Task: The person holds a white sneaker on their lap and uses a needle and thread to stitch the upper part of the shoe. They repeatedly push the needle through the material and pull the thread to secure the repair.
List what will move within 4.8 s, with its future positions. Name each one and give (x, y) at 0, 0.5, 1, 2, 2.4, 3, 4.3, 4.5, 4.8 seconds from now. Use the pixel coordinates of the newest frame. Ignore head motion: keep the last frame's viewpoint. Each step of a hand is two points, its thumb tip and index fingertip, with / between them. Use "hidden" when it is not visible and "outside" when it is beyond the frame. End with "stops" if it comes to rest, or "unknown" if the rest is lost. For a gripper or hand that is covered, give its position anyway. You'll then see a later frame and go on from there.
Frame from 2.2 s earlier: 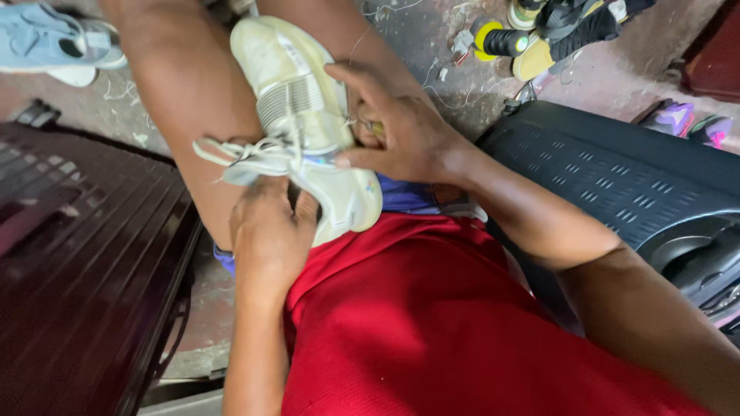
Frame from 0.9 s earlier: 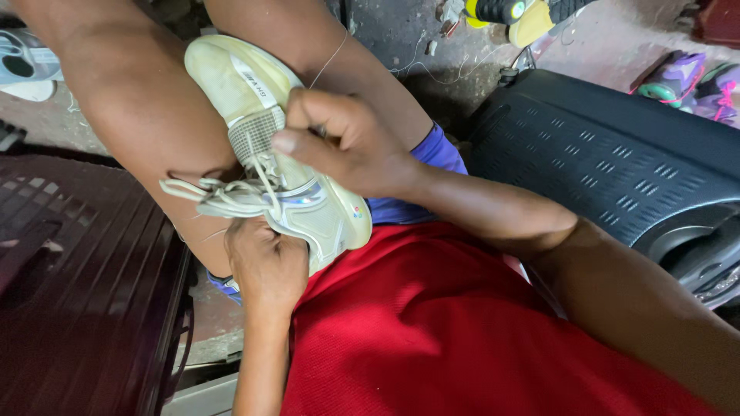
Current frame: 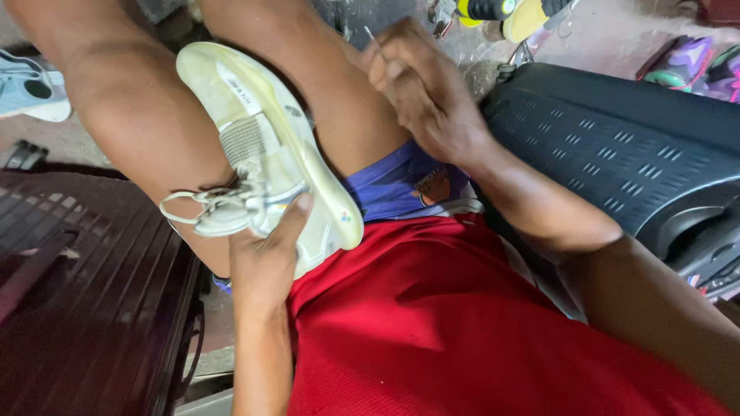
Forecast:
stitching awl with yellowish handle: (382, 53) (346, 176) (336, 170) (323, 150) (330, 149) (340, 148) (364, 127) (354, 116) (342, 117)
left hand: (308, 200)/(294, 175) (310, 221)/(290, 192) (311, 212)/(298, 187) (322, 204)/(311, 189) (317, 201)/(308, 189) (257, 268)/(264, 263) (280, 210)/(301, 229) (284, 205)/(294, 211) (283, 205)/(283, 209)
right hand: (383, 92)/(374, 95) (357, 180)/(325, 167) (351, 171)/(318, 159) (364, 171)/(333, 161) (326, 166)/(327, 157) (338, 152)/(334, 144) (341, 151)/(332, 142) (342, 147)/(329, 142) (336, 152)/(323, 144)

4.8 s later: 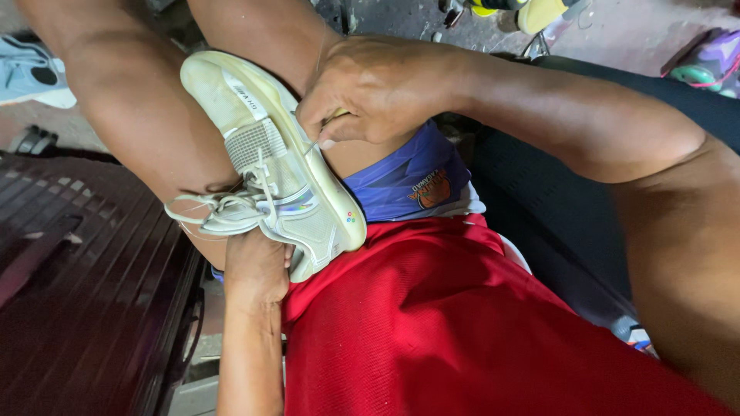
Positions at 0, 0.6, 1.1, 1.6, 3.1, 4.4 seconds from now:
stitching awl with yellowish handle: (335, 116) (307, 138) hidden hidden hidden (357, 153)
white sewing thread: (313, 78) (309, 83) (313, 84) (315, 81) (321, 77) (325, 140)
left hand: (279, 202)/(279, 205) (281, 198)/(278, 187) (290, 196)/(294, 186) (290, 198)/(295, 196) (293, 199)/(295, 186) (272, 239)/(245, 231)
right hand: (329, 152)/(316, 143) (338, 159)/(319, 139) (321, 168)/(320, 145) (313, 171)/(342, 137) (324, 167)/(331, 141) (361, 161)/(374, 140)

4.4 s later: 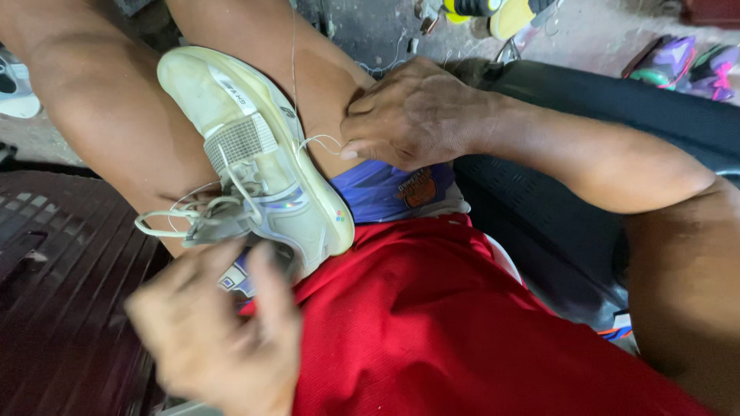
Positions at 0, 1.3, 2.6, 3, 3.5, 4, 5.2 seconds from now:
white sneaker: (257, 162) (277, 149) (290, 160) (287, 154) (278, 166) (266, 171) (268, 171)
stitching awl with yellowish handle: (345, 148) hidden hidden hidden (324, 165) (342, 142) (337, 137)
white sewing thread: (310, 139) (301, 106) (322, 85) (328, 105) (328, 99) (327, 133) (317, 134)
left hand: (265, 237)/(237, 229) (279, 167)/(268, 143) (334, 185)/(260, 84) (335, 176)/(249, 79) (326, 172)/(241, 84) (247, 272)/(240, 238) (192, 298)/(214, 287)
right hand: (349, 156)/(360, 135) (307, 126)/(321, 115) (398, 93)/(393, 83) (374, 103)/(370, 94) (337, 169)/(310, 133) (313, 183)/(294, 125) (304, 174)/(291, 116)

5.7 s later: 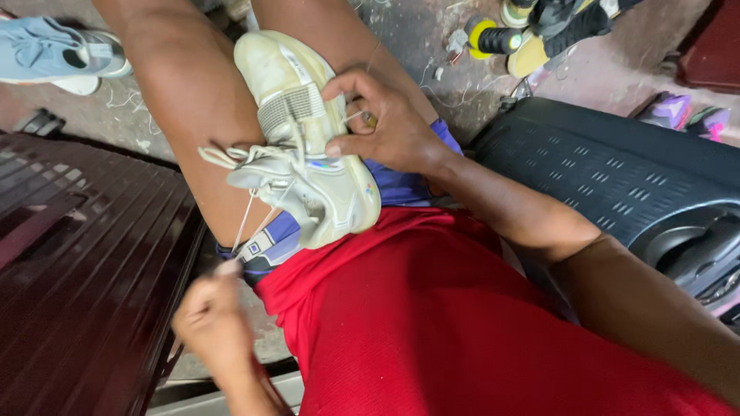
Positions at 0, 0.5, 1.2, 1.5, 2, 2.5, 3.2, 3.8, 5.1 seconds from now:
white sneaker: (306, 139) (310, 141) (302, 144) (302, 140) (303, 133) (302, 138) (301, 143) (295, 148) (303, 141)
stitching awl with yellowish handle: (368, 118) (370, 122) (374, 135) (383, 123) (400, 98) (403, 92) (407, 84) (360, 153) (354, 130)
white sewing thread: (245, 220) (251, 214) (355, 88) (368, 70) (371, 85) (350, 63) (350, 69) stops
left hand: (234, 266)/(233, 301) (225, 264)/(207, 272) (300, 178)/(294, 188) (290, 190)/(293, 202) (304, 183)/(304, 170) (312, 189)/(314, 191) (327, 197)/(318, 170) (331, 214)/(320, 189) (341, 192)/(338, 177)
right hand: (330, 156)/(327, 103) (335, 154)/(331, 101) (368, 174)/(353, 82) (349, 163)/(346, 64) (366, 111)/(381, 114) (302, 129)/(326, 134) (403, 87)/(386, 70) (377, 159)/(349, 140) (364, 133)/(356, 130)

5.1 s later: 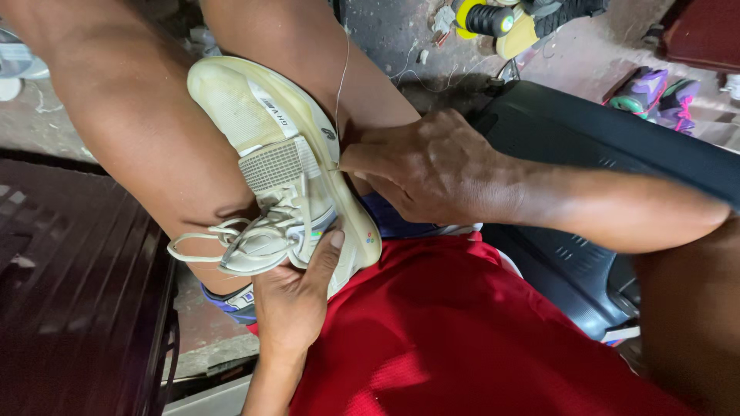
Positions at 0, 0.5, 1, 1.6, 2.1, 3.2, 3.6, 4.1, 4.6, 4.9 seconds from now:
white sneaker: (284, 177) (285, 176) (281, 194) (290, 195) (287, 189) (278, 184) (270, 179) (279, 173) (275, 175) (287, 182)
stitching awl with yellowish handle: (349, 171) (348, 175) (346, 178) (383, 159) (385, 151) (365, 129) (338, 141) (357, 133) (376, 126) (379, 139)
white sewing thread: (340, 92) (340, 92) (340, 92) (339, 110) (349, 114) (336, 70) (337, 75) (333, 84) (341, 153) (344, 149)
left hand: (337, 235)/(330, 215) (337, 234)/(334, 218) (297, 267)/(292, 249) (270, 285)/(241, 272) (251, 290)/(266, 293) (272, 219)/(279, 214) (291, 221)/(288, 214) (296, 213)/(297, 215) (275, 228)/(274, 224) (276, 271)/(279, 256)
right hand: (362, 175)/(351, 171) (351, 178)/(351, 165) (347, 182)/(343, 171) (356, 167)/(353, 155) (356, 165)/(350, 151) (355, 171)/(341, 162) (359, 180)/(351, 155) (341, 179)/(363, 141) (371, 152)/(392, 120) (378, 159)/(399, 131)

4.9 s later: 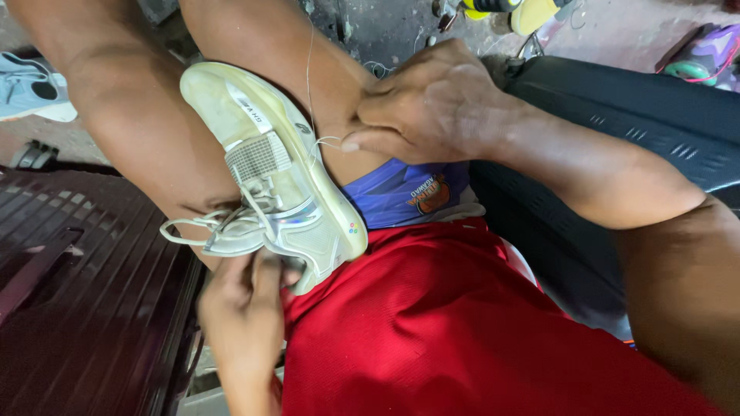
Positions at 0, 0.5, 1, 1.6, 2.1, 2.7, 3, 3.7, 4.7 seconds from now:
white sneaker: (275, 173) (282, 158) (283, 180) (279, 181) (284, 185) (291, 173) (294, 170) (286, 170) (283, 174)
stitching awl with yellowish handle: (353, 127) (365, 144) (376, 161) (357, 139) (338, 131) (405, 163) (391, 165) hidden (342, 151)
white sewing thread: (324, 140) (321, 102) (351, 87) (335, 209) (349, 190) (362, 171) (335, 201) (356, 107) (328, 115)
left hand: (267, 253)/(271, 240) (334, 166)/(324, 158) (310, 228)/(302, 227) (350, 257)/(346, 252) (376, 262)/(372, 254) (321, 213)/(284, 170) (348, 203)/(293, 126) (351, 202)/(251, 115) (281, 236)/(269, 228)
right hand: (351, 145)/(373, 120) (351, 171)/(366, 150) (351, 198)/(343, 166) (314, 170)/(311, 130) (311, 159)/(321, 121) (380, 202)/(389, 187) (351, 204)/(362, 183) (526, 28)/(518, 3) (311, 200)/(285, 125)

